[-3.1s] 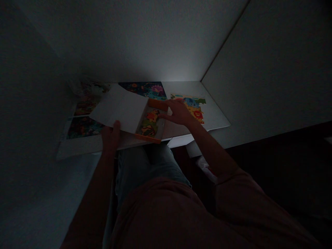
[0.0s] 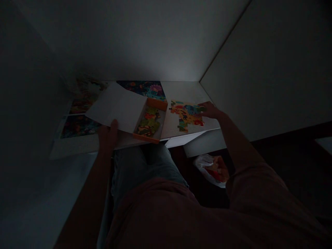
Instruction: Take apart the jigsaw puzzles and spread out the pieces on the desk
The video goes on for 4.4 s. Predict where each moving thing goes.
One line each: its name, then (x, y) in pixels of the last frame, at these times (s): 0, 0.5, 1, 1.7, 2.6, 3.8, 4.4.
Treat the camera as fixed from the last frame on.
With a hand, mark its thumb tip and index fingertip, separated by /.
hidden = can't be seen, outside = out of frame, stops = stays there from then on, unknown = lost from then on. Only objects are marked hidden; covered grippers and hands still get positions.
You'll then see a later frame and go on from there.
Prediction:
blue and cream puzzle section: (192, 108) (192, 107) (193, 105) (194, 103) (170, 92) (153, 112) (152, 121)

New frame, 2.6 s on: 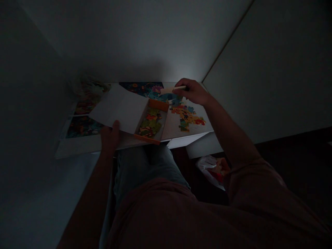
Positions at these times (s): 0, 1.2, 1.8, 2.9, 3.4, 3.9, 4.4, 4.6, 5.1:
blue and cream puzzle section: (172, 93) (155, 113) (153, 122) hidden hidden hidden hidden hidden hidden
blue puzzle piece: hidden hidden (188, 107) (182, 103) (147, 129) stops
orange and yellow puzzle section: (197, 120) (197, 120) (197, 120) (197, 120) (197, 120) (195, 119) (197, 113) (195, 108) (157, 111)
right hand: (172, 92)/(176, 91) (148, 112)/(151, 112) (182, 104)/(183, 100) (175, 103)/(178, 100) (190, 115)/(193, 110) (197, 124)/(201, 118) (197, 113)/(201, 111) (194, 107)/(198, 106) (157, 113)/(156, 109)

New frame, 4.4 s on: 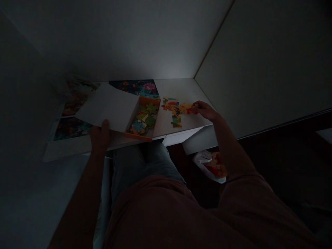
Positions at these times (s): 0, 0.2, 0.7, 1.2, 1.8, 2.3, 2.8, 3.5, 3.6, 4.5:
orange and yellow puzzle section: (188, 109) (186, 104) (148, 108) (148, 111) (148, 115) (148, 115) (148, 115) hidden hidden hidden
green puzzle piece: (176, 123) (176, 123) (176, 123) (176, 123) (178, 123) (179, 127) (186, 102) (143, 121) hidden hidden
green-backed puzzle section: hidden hidden hidden hidden (172, 116) (172, 116) (172, 116) (172, 116) (174, 118) (178, 123)
right hand: (188, 109)/(193, 107) (185, 103)/(189, 102) (148, 111)/(147, 107) (146, 114)/(144, 108) (176, 134)/(173, 122) (180, 131)/(176, 129) (183, 104)/(184, 105) (173, 119)/(176, 112) (178, 123)/(180, 113) (181, 133)/(177, 130)

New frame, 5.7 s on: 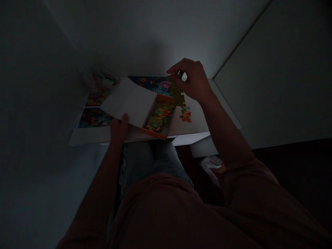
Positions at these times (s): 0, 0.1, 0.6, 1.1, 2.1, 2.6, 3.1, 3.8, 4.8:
orange puzzle box: (150, 113) (149, 114) (147, 113) (147, 114) (150, 113) (149, 113) (148, 114) (147, 114) (166, 117)
green-backed puzzle section: (177, 92) (171, 90) (160, 108) (160, 115) hidden hidden hidden hidden hidden
cream and green puzzle piece: (186, 109) (186, 109) hidden hidden (186, 110) (189, 96) (157, 116) (157, 116) hidden
orange puzzle piece: (186, 118) (186, 118) (186, 118) (186, 118) (186, 118) (186, 118) (186, 117) (174, 104) hidden
left hand: (126, 114)/(127, 121) (126, 114)/(127, 121) (128, 114)/(127, 121) (128, 114)/(127, 121) (127, 114)/(126, 121) (128, 113)/(127, 120) (128, 114)/(128, 119) (128, 113)/(127, 122) (161, 130)/(151, 114)
right hand: (165, 76)/(168, 74) (163, 72)/(166, 71) (158, 105)/(154, 101) (166, 105)/(167, 101) (186, 119)/(190, 107) (188, 94)/(195, 93) (183, 115)/(188, 109) (178, 102)/(183, 98) (195, 107)/(197, 109)

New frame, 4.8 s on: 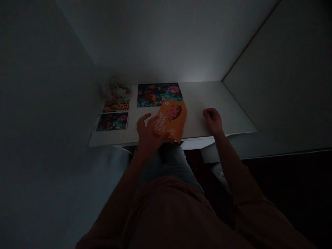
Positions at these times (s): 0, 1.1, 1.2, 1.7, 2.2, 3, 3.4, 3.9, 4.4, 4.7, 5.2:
orange puzzle box: (171, 120) (146, 127) (129, 124) (104, 118) stops
clear plastic bag: (106, 89) (106, 89) (106, 89) (106, 89) (97, 76) (156, 113) (142, 107) (146, 110) (146, 111) (147, 111) (143, 113)
dark floral jigsaw puzzle: (159, 94) (159, 94) (159, 94) (159, 94) (159, 94) (159, 94) (162, 95) (172, 106) (177, 114) stops
dark floral corner piece: hidden hidden hidden hidden hidden hidden hidden hidden (187, 133) (191, 126) (150, 117)
left hand: (168, 133)/(158, 118) (150, 145)/(129, 128) (136, 143)/(111, 128) (118, 129)/(94, 122) (106, 78)/(99, 81) (154, 132)/(155, 121) (150, 125)/(135, 112) (145, 125)/(142, 124) (142, 122)/(135, 123) (142, 121)/(136, 123) (141, 118)/(135, 122)
right hand: (202, 110)/(205, 112) (201, 117)/(203, 116) (200, 117)/(202, 116) (199, 118)/(200, 118) (197, 115)/(198, 117) (179, 113)/(176, 108) (175, 113)/(176, 106) (178, 131)/(179, 123) (188, 136)/(182, 135) (190, 122)/(187, 122) (154, 119)/(149, 114)

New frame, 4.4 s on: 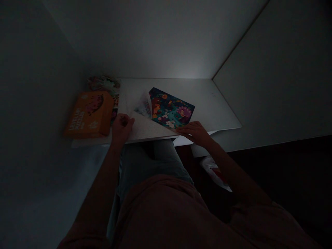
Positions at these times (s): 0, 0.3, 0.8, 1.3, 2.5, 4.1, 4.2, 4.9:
clear plastic bag: (138, 107) (139, 107) (133, 109) (129, 108) (128, 107) (135, 105) (135, 105) (145, 103)
dark floral corner piece: (180, 130) (184, 123) (143, 114) (132, 112) hidden hidden hidden hidden
pink flower puzzle section: hidden hidden (185, 111) (187, 113) (172, 93) (144, 107) (144, 107) hidden
left hand: (134, 119)/(126, 120) (134, 118)/(127, 120) (133, 114)/(126, 119) (124, 113)/(121, 119) (127, 112)/(122, 119) (129, 111)/(123, 121) (131, 111)/(124, 122) (134, 92)/(131, 107)
right hand: (181, 133)/(176, 132) (183, 119)/(181, 118) (147, 115)/(142, 110) (183, 119)/(186, 112) (171, 89)/(178, 84) (178, 109)/(183, 98) (179, 108)/(183, 97) unknown

